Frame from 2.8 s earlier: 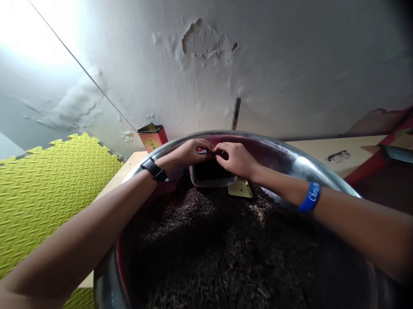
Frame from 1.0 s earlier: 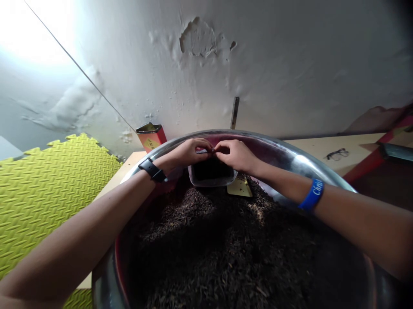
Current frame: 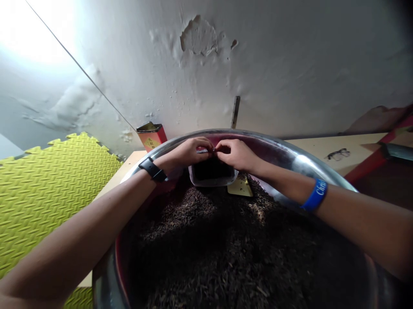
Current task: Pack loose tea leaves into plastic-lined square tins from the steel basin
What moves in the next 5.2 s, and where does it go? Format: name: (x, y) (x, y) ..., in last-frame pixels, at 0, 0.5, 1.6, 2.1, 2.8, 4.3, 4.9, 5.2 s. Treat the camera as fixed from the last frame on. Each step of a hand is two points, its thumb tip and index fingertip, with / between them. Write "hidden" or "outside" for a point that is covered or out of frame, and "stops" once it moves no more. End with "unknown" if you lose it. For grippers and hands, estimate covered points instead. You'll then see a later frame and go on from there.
handful of dark tea leaves: hidden hidden hidden hidden (228, 241) (206, 159) hidden hidden
left hand: (209, 154)/(215, 154) (213, 156)/(216, 156) (202, 153)/(212, 149) (203, 153)/(211, 149) (203, 153)/(209, 151) (213, 166)/(218, 160) (214, 164)/(215, 160) (205, 161)/(213, 156)
right hand: (218, 154)/(215, 155) (218, 155)/(214, 155) (216, 219)/(206, 198) (228, 236)/(212, 212) (251, 275)/(231, 259) (214, 164)/(206, 163) (215, 165)/(207, 164) (214, 169)/(199, 158)

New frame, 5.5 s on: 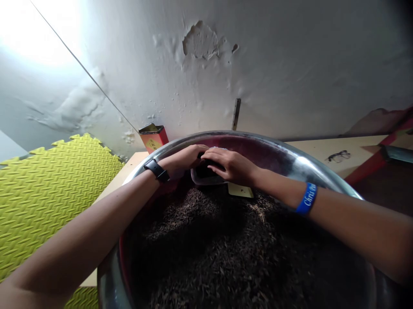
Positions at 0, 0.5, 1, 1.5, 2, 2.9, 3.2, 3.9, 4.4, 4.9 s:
handful of dark tea leaves: hidden hidden hidden hidden (200, 251) (207, 256) (207, 231) (214, 172) (216, 165) hidden
left hand: (204, 160)/(218, 158) (207, 160)/(215, 160) (210, 160)/(216, 159) (210, 159)/(215, 159) (210, 160)/(214, 160) (211, 159)/(215, 159) (214, 154)/(216, 158) (215, 150)/(215, 160) (213, 147)/(217, 158) (218, 169)/(219, 162)
right hand: (211, 167)/(201, 159) (202, 278)/(174, 224) (190, 297)/(173, 228) (188, 293)/(181, 241) (207, 308)/(188, 247) (218, 300)/(197, 258) (213, 265)/(192, 234) (205, 188)/(204, 176) (209, 170)/(207, 159) (215, 164)/(213, 160)

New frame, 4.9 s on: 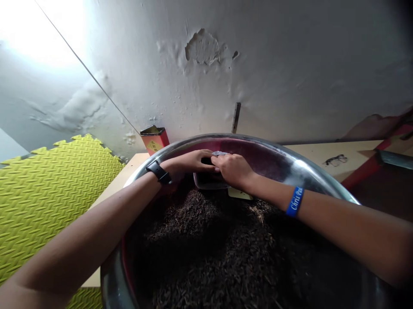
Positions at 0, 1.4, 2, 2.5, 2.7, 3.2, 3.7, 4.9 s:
left hand: (218, 171)/(220, 164) (208, 165)/(217, 160) (209, 161)/(218, 160) (213, 162)/(217, 161) stops

